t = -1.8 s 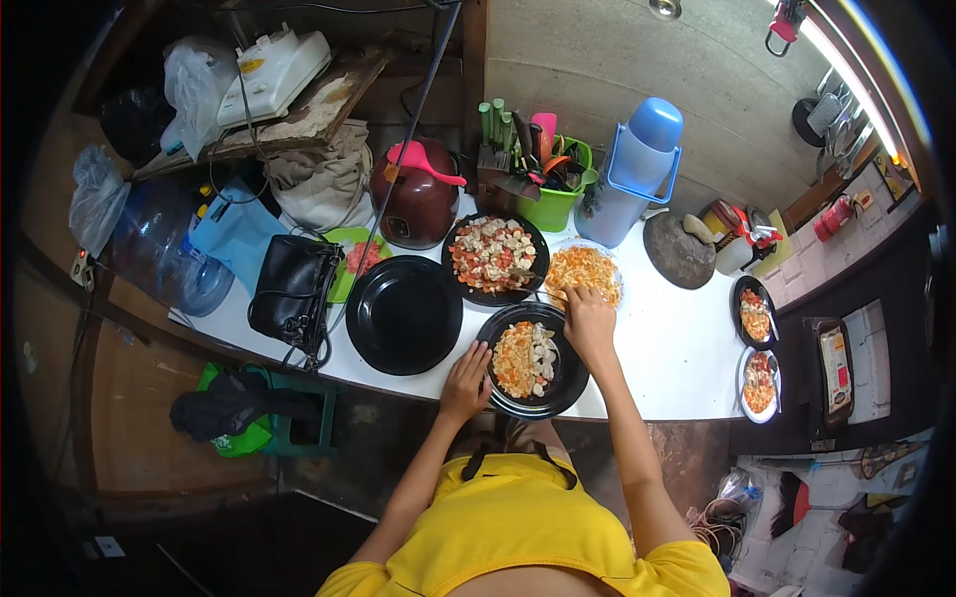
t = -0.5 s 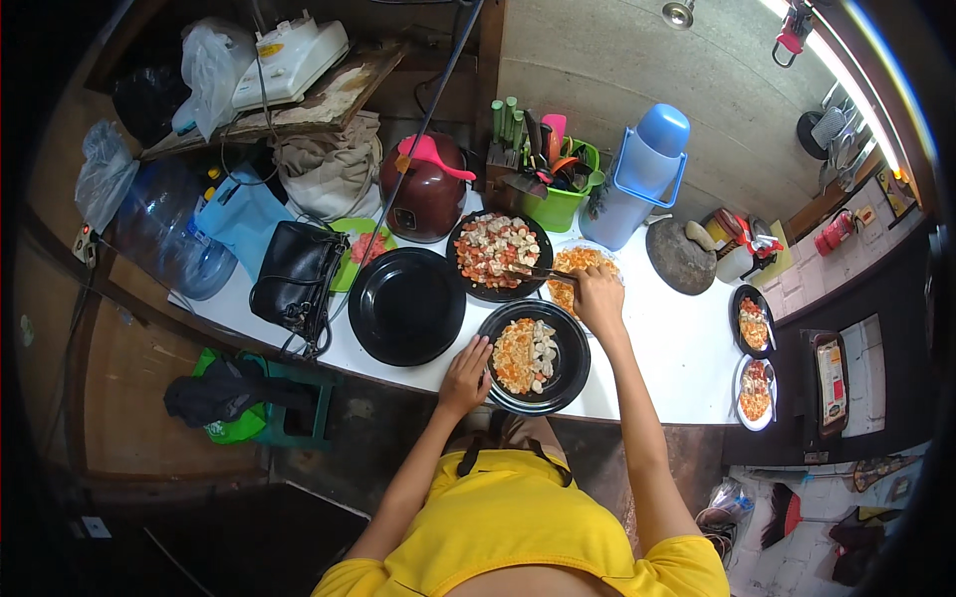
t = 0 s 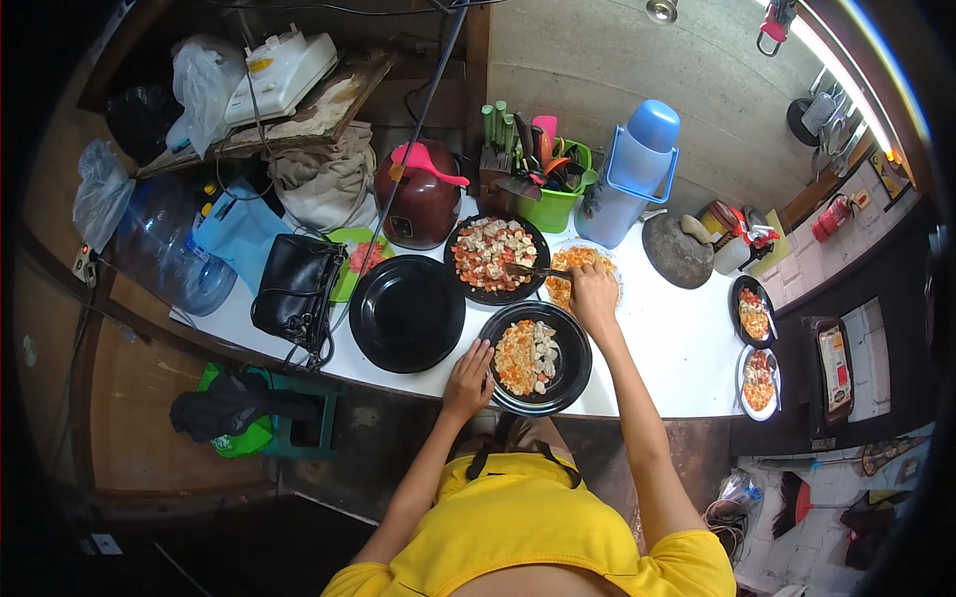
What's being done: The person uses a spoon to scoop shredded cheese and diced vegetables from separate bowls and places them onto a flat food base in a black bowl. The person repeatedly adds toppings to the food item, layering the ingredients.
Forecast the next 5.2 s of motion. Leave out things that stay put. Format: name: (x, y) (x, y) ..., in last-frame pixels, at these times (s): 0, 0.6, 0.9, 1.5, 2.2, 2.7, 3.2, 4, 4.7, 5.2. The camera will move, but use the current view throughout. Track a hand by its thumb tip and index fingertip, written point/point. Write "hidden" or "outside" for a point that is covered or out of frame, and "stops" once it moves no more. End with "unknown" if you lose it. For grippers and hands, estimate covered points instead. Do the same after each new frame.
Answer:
metal serving tongs: (544, 272) (594, 314) (596, 386) (589, 400) (598, 381) (596, 370) (591, 369) (585, 357) (593, 365) (596, 358)
right hand: (577, 285)/(573, 277) (631, 338)/(629, 333) (635, 406)/(632, 400) (625, 416)/(625, 411) (627, 399)/(625, 382) (623, 380)/(618, 364) (616, 379)/(610, 363) (617, 370)/(612, 353) (622, 376)/(616, 360) (628, 368)/(622, 353)

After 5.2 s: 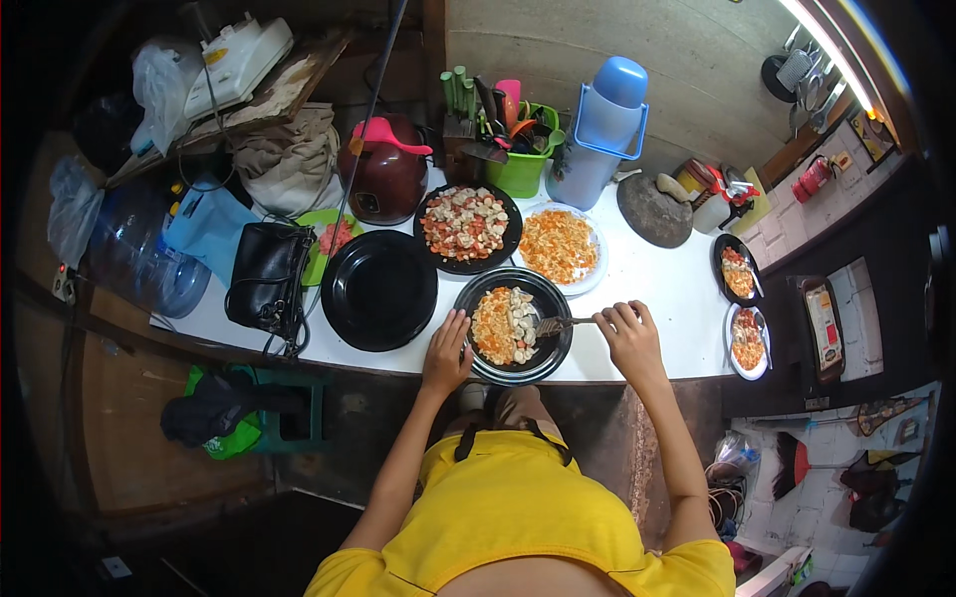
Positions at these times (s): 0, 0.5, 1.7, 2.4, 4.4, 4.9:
metal serving tongs: (575, 321) (543, 258) (504, 218) (514, 235) stops
right hand: (609, 329)/(601, 314) (577, 285)/(574, 263) (540, 227)/(533, 212) (549, 246)/(543, 233) (546, 249)/(543, 242) (544, 248)/(541, 244)

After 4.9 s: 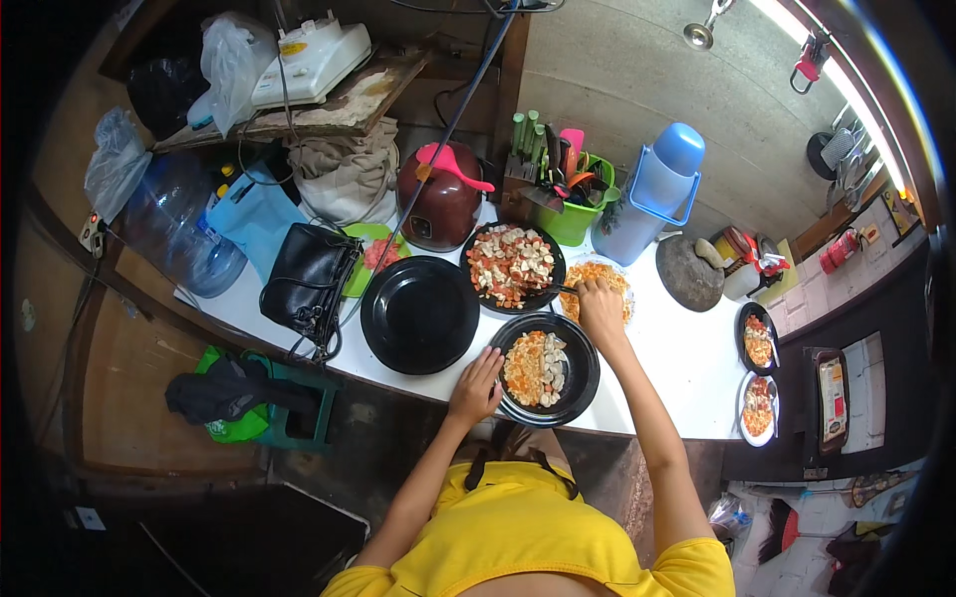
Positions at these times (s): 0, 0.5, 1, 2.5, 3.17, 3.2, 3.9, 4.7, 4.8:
metal serving tongs: (559, 288) (560, 293) (567, 296) (560, 296) (558, 299) (557, 299) (585, 320) (599, 370) (599, 371)
right hand: (585, 298)/(583, 294) (583, 303)/(583, 301) (591, 310)/(588, 310) (584, 311)/(585, 307) (580, 316)/(580, 317) (580, 317)/(580, 317) (609, 342)/(607, 339) (628, 389)/(627, 394) (628, 387)/(627, 392)

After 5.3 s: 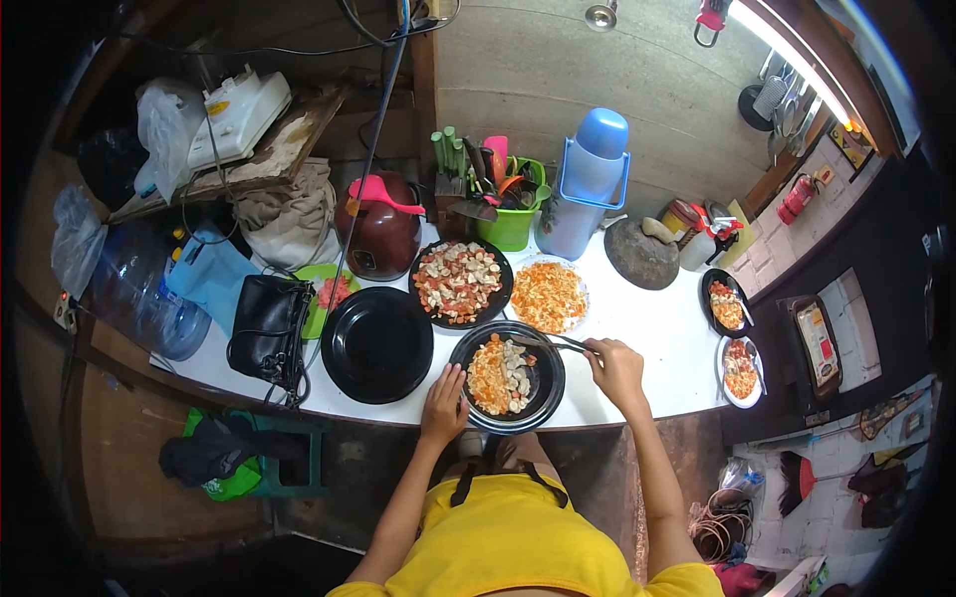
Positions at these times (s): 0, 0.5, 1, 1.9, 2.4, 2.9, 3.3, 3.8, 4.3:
metal serving tongs: (550, 342) (527, 334) (525, 339) (536, 340) (547, 338) (567, 360) stops
right hand: (587, 353)/(587, 346) (560, 346)/(554, 334) (557, 354)/(551, 341) (568, 353)/(565, 346) (583, 353)/(582, 349) (603, 370)/(600, 365) stops

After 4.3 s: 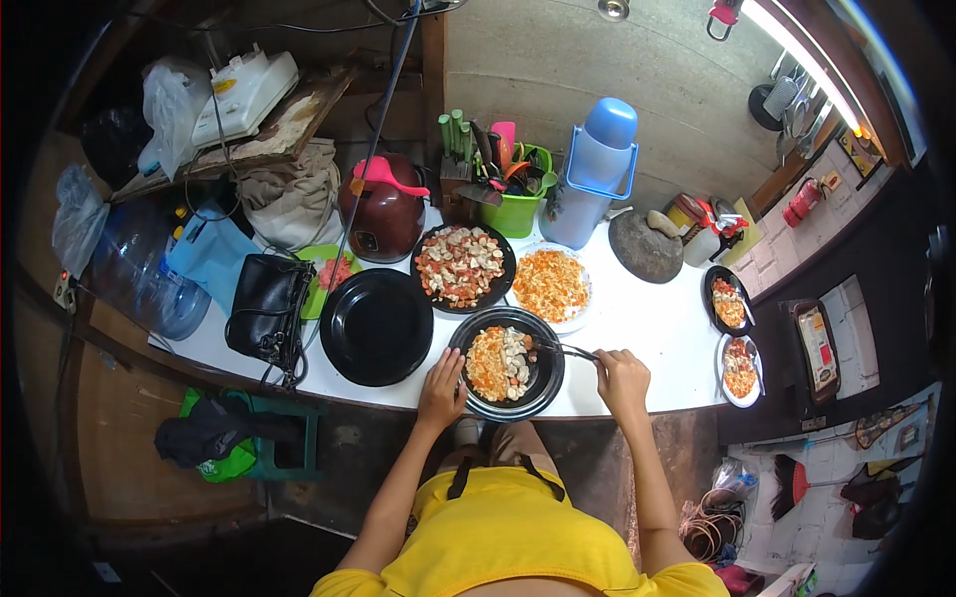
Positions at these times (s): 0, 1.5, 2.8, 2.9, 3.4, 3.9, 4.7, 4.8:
metal serving tongs: (565, 349) (564, 359) (565, 348) (568, 349) (566, 364) (556, 327) (498, 288) (498, 287)
right hand: (599, 362)/(598, 356) (599, 368)/(599, 366) (601, 359)/(601, 357) (604, 360)/(604, 358) (596, 373)/(597, 374) (589, 344)/(592, 337) (520, 291)/(519, 282) (522, 290)/(519, 281)

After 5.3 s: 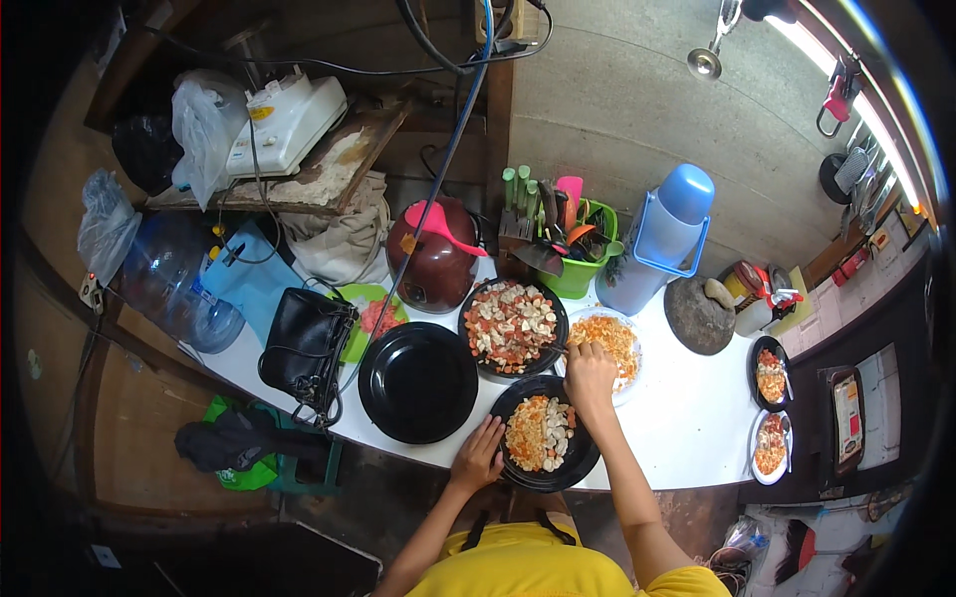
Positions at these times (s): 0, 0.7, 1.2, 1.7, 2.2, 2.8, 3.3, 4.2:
metal serving tongs: (547, 352) (550, 344) (551, 345) (541, 338) (536, 338) (525, 331) (521, 329) (545, 338)
right hand: (575, 368)/(574, 349) (576, 357)/(577, 346) (579, 354)/(576, 344) (572, 341)/(571, 333) (567, 337)/(567, 331) (541, 316)/(546, 318) (533, 314)/(539, 316) (570, 345)/(573, 342)

